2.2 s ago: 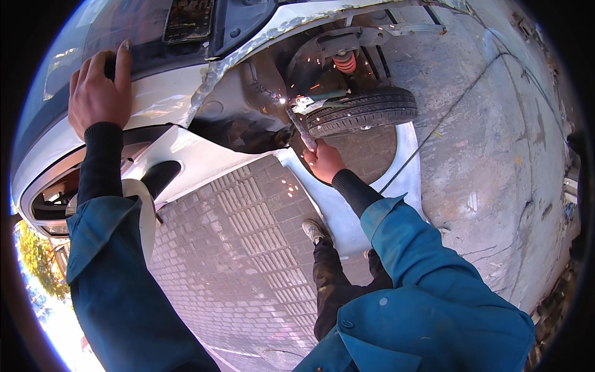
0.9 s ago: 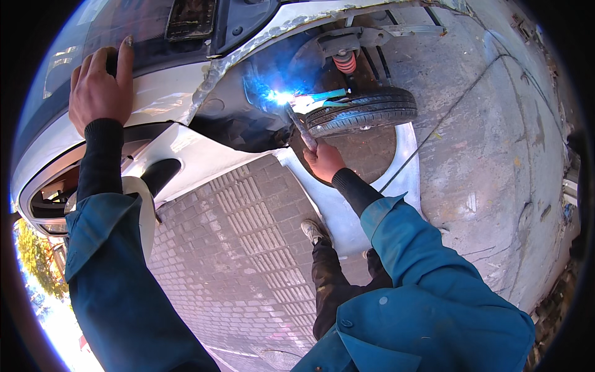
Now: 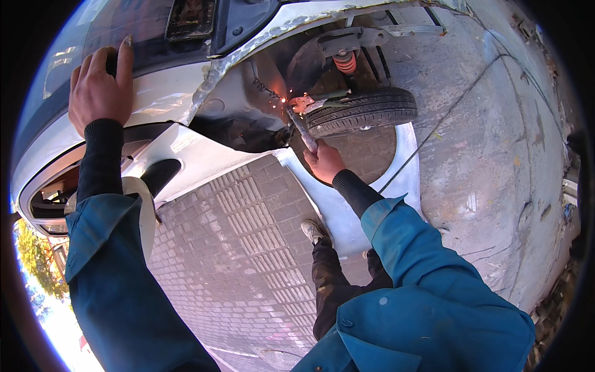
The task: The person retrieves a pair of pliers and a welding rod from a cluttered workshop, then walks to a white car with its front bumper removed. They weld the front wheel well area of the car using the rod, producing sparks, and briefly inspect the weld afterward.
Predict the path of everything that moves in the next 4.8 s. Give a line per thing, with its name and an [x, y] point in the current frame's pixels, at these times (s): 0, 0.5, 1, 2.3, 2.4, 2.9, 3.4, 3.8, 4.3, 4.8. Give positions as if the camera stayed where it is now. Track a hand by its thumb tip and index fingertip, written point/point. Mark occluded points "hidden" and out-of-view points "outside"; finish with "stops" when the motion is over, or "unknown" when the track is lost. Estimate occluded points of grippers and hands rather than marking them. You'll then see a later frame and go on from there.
welding torch with cable: [305, 135] [305, 135] [306, 136] [337, 165] [345, 175] [370, 207] [379, 220] [431, 211] [434, 211] [445, 161]
left hand: [128, 45]/[109, 52] [128, 45]/[109, 52] [129, 44]/[109, 51] [124, 47]/[104, 51] [118, 49]/[101, 52] [100, 56]/[86, 57] [92, 57]/[82, 59] [108, 58]/[98, 57] [115, 57]/[107, 60] [119, 69]/[114, 66]
right hand: [306, 151]/[315, 150] [305, 151]/[314, 148] [306, 151]/[315, 149] [334, 179]/[343, 178] [343, 190]/[351, 189] [367, 220]/[373, 220] [375, 229]/[381, 227] [420, 217]/[421, 219] [424, 219]/[426, 219] [434, 168]/[436, 172]

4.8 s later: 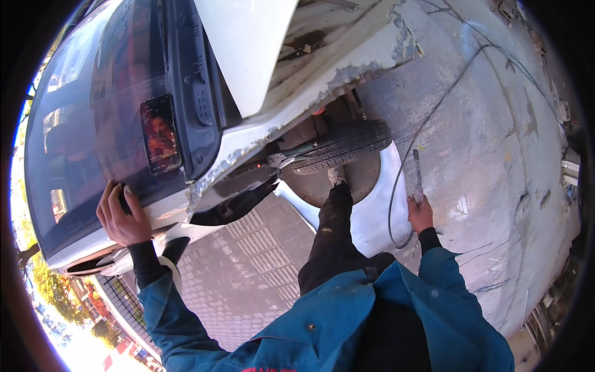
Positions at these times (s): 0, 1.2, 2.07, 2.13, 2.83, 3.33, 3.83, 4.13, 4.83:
welding torch with cable: [418, 187] [409, 124] [412, 116] [409, 115] [353, 112] [349, 112] [373, 103] [377, 103] [382, 104]
green-handled locking pliers: [291, 156] [306, 162] [304, 159] [303, 159] [295, 142] [296, 158] stops
left hand: [124, 189]/[118, 184] [314, 146]/[318, 152] [308, 151]/[306, 150] [309, 150]/[306, 150] [313, 148]/[320, 151] [313, 160]/[325, 166] [314, 166]/[325, 172] [315, 170]/[326, 175] [310, 174]/[320, 180]
right hand: [407, 195]/[411, 198] [401, 134]/[405, 138] [408, 128]/[410, 130] [404, 127]/[406, 130] [356, 123]/[354, 122] [354, 117]/[347, 119] [374, 110]/[365, 109] [379, 112]/[368, 108] [385, 103]/[378, 107]

